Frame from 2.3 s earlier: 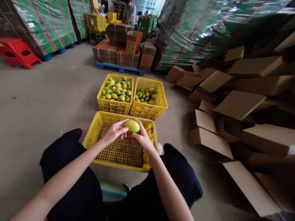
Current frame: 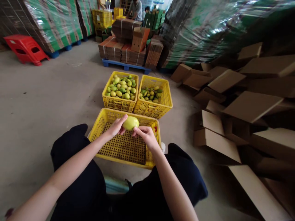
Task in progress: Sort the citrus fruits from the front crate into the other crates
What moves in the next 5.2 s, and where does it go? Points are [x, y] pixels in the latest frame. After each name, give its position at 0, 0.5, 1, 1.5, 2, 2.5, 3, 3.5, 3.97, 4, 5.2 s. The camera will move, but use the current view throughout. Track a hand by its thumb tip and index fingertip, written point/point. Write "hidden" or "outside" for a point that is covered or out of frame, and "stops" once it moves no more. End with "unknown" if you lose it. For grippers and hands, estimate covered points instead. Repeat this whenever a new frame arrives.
yellow-green lemon: [131, 123] [128, 126] [137, 123] [139, 125] [133, 126] [135, 124] [131, 124] [131, 124] [130, 123] [131, 123] [134, 122]
left hand: [128, 114]/[128, 128] [127, 113]/[123, 128] [129, 115]/[129, 130] [133, 120]/[129, 127] [130, 117]/[125, 125] [131, 116]/[128, 127] [131, 120]/[133, 124] [131, 132]/[134, 117] [127, 119]/[130, 120] [127, 119]/[130, 121] [131, 121]/[131, 117]
right hand: [133, 127]/[133, 136] [126, 136]/[129, 125] [142, 121]/[134, 125] [144, 120]/[134, 128] [137, 123]/[131, 129] [131, 128]/[136, 129] [132, 130]/[135, 116] [135, 123]/[133, 121] [130, 128]/[133, 119] [130, 128]/[133, 119] [134, 124]/[136, 121]

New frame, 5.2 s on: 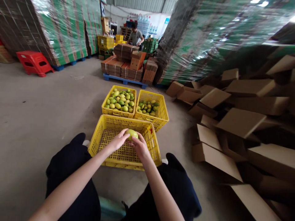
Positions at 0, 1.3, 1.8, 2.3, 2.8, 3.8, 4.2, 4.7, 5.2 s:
yellow-green lemon: [132, 135] [135, 137] [134, 133] [132, 124] [133, 123] [128, 122] [127, 124] [128, 123] [133, 121]
left hand: [130, 134]/[129, 130] [129, 139]/[129, 132] [134, 140]/[132, 130] [135, 132]/[128, 121] [137, 130]/[130, 120] [125, 116]/[129, 122] [124, 117]/[129, 123] [125, 117]/[129, 123] [135, 126]/[132, 117]
right hand: [132, 138]/[134, 134] [131, 141]/[137, 133] [145, 129]/[145, 130] [140, 124]/[140, 127] [145, 124]/[141, 127] [141, 128]/[146, 140] [139, 130]/[141, 137] [140, 127]/[146, 139] [134, 123]/[133, 124]

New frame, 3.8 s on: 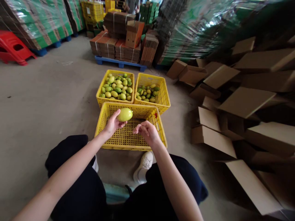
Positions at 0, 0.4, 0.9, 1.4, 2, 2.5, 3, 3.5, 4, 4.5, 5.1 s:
yellow-green lemon: [125, 115] [125, 116] [125, 116] [131, 113] [133, 111] [139, 116] [138, 120] [141, 128] [139, 126] [141, 122] [132, 122]
left hand: [120, 109]/[127, 114] [120, 110]/[127, 115] [121, 110]/[127, 115] [133, 119]/[130, 108] [129, 118]/[132, 108] [134, 124]/[134, 109] [132, 129]/[141, 116] [140, 136]/[143, 120] [143, 136]/[141, 118] [143, 132]/[141, 114] [133, 116]/[133, 115]
right hand: [140, 120]/[147, 134] [138, 122]/[141, 131] [139, 119]/[146, 133] [132, 116]/[131, 116] [129, 115]/[127, 115] [132, 114]/[135, 113] [129, 122]/[134, 121] unknown

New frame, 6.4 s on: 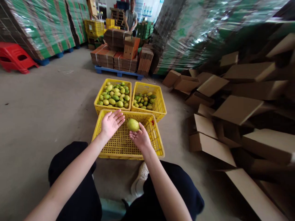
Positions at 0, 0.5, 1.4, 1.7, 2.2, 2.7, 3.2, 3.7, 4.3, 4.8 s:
yellow-green lemon: [133, 125] [134, 124] [131, 121] [131, 120] [130, 121] [130, 121] [129, 121] [128, 119] [130, 119] [132, 120]
left hand: [114, 112]/[120, 111] [131, 122]/[132, 122] [130, 128]/[126, 118] [129, 122]/[128, 119] [126, 119]/[128, 122] [126, 120]/[127, 122] [126, 120]/[127, 122] [122, 119]/[126, 120] [127, 121]/[128, 120] [131, 121]/[130, 122]
right hand: [137, 122]/[132, 127] [132, 130]/[139, 120] [140, 123]/[139, 120] [140, 123]/[138, 122] [138, 122]/[137, 125] [138, 122]/[138, 125] [138, 122]/[138, 126] [136, 117]/[137, 119] [137, 112]/[130, 111] [139, 114]/[135, 113]

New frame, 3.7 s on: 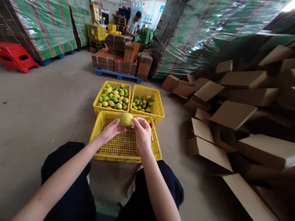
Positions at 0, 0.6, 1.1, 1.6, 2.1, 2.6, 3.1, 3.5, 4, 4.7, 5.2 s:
yellow-green lemon: [126, 119] [128, 119] [130, 120] [132, 119] [137, 122] [137, 122] [128, 114] [129, 118] [123, 114] [125, 123] [122, 121]
left hand: [120, 119]/[124, 120] [125, 120]/[126, 120] [129, 121]/[128, 122] [131, 120]/[130, 122] [137, 123]/[134, 125] [134, 120]/[135, 125] [128, 119]/[125, 111] [124, 115]/[125, 112] [127, 119]/[122, 110] [122, 116]/[128, 117] [123, 121]/[120, 111]
right hand: [134, 117]/[135, 120] [135, 113]/[128, 111] [137, 114]/[133, 114] [140, 115]/[136, 114] [145, 115]/[141, 116] [144, 116]/[138, 114] [135, 114]/[130, 117] [126, 118]/[129, 113] [130, 117]/[129, 117] [122, 128]/[125, 117] [130, 117]/[123, 124]

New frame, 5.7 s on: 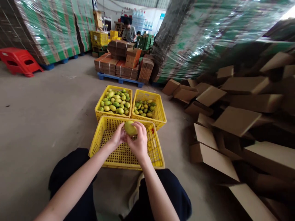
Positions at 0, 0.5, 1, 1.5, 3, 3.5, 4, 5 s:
yellow-green lemon: [131, 128] [128, 127] [128, 123] [125, 123] [130, 129] [130, 130] [126, 132] [123, 137]
left hand: [125, 122]/[131, 128] [126, 123]/[130, 126] [127, 131]/[125, 117] [120, 126]/[122, 118] [127, 128]/[128, 122] [125, 129]/[126, 123] [128, 139]/[124, 125] [119, 124]/[119, 142]
right hand: [128, 135]/[130, 125] [132, 126]/[133, 122] [134, 120]/[128, 123] [127, 126]/[132, 121] [131, 129]/[132, 125] [134, 127]/[131, 126] [126, 128]/[128, 128] [119, 140]/[122, 133]

